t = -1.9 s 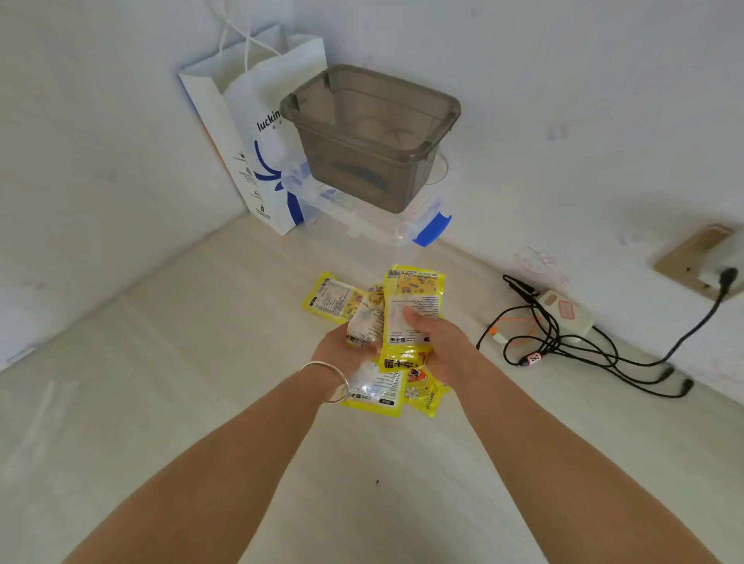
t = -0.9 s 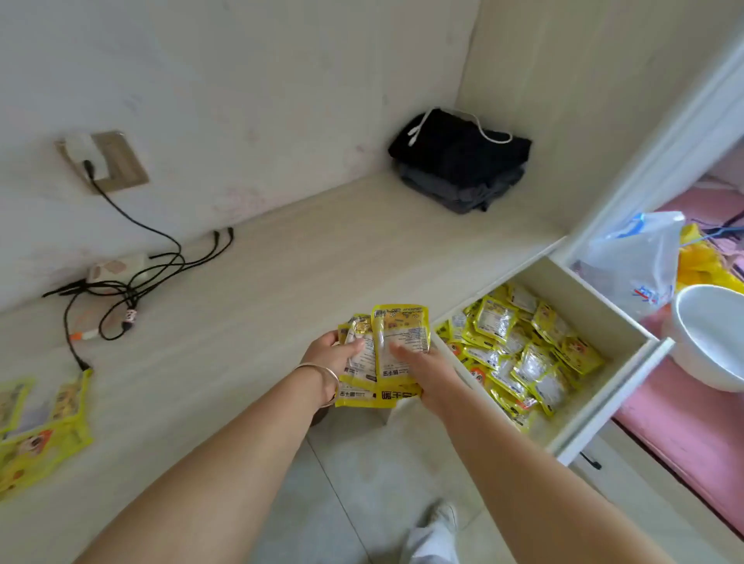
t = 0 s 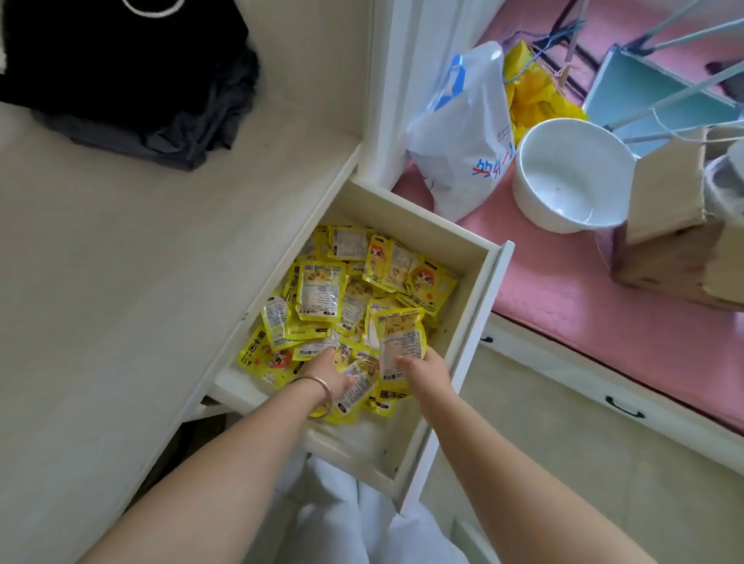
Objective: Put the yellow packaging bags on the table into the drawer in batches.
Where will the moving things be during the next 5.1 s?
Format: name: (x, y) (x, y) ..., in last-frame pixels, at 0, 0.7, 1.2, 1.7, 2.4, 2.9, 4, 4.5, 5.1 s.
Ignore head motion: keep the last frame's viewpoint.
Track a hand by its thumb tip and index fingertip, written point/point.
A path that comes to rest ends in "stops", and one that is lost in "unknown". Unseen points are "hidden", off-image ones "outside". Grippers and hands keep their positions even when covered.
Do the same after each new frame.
bunch of yellow snack packets: (381, 361) (362, 378) (338, 393) hidden hidden hidden hidden hidden hidden
left hand: (355, 375)/(330, 345) (345, 379)/(342, 367) (316, 367)/(318, 353) (68, 527)/(20, 500) outside outside outside outside outside
right hand: (398, 358)/(398, 349) (383, 381)/(389, 371) (337, 362)/(333, 341) (92, 493)/(82, 459) outside outside outside outside outside

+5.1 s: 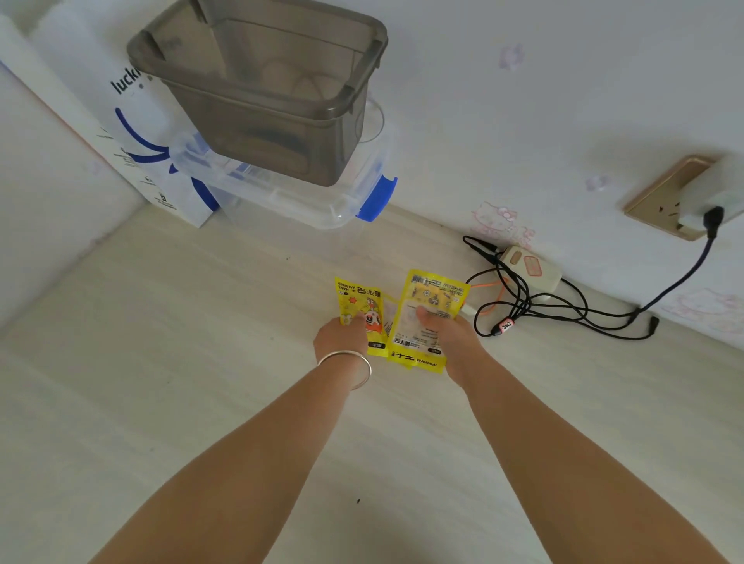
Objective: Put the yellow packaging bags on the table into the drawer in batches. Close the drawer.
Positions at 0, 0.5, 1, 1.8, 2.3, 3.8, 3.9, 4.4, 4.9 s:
yellow snack packet: (362, 315) (377, 311) (440, 337) outside outside outside stops
yellow snack packet: (427, 317) (414, 338) (481, 361) outside outside outside stops
yellow snack packet with cartoon face: (418, 358) (405, 381) (467, 406) outside outside outside hidden hidden hidden
left hand: (357, 313)/(357, 330) (382, 321)/(377, 329) (450, 356)/(416, 321) outside outside outside outside outside outside
right hand: (413, 312)/(414, 306) (400, 332)/(395, 331) (466, 355)/(459, 349) outside outside outside outside outside outside

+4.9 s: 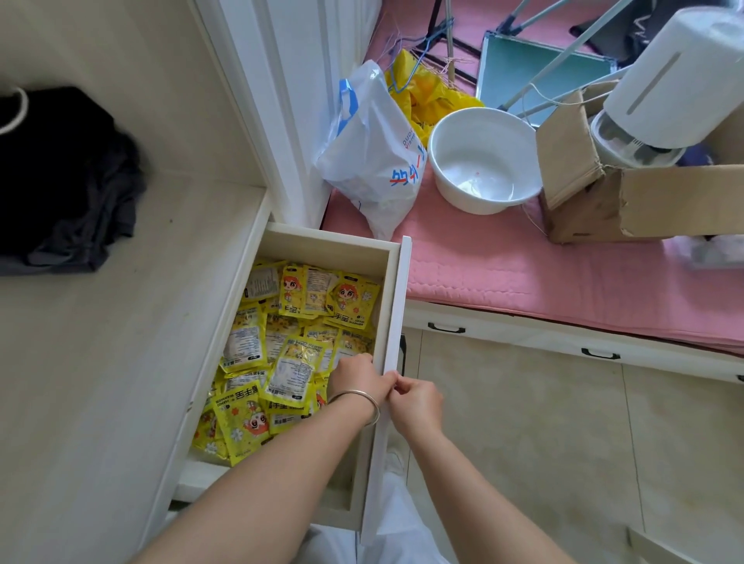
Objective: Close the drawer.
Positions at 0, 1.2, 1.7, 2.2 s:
white drawer with black handle: (308, 374) (268, 348) (259, 337) (247, 334)
left hand: (392, 367)/(373, 378) (292, 379)/(301, 339) (266, 394)/(269, 350) (233, 411)/(247, 370)
right hand: (392, 374)/(387, 370) (288, 386)/(267, 375) (269, 348)/(255, 363) (218, 336)/(225, 356)

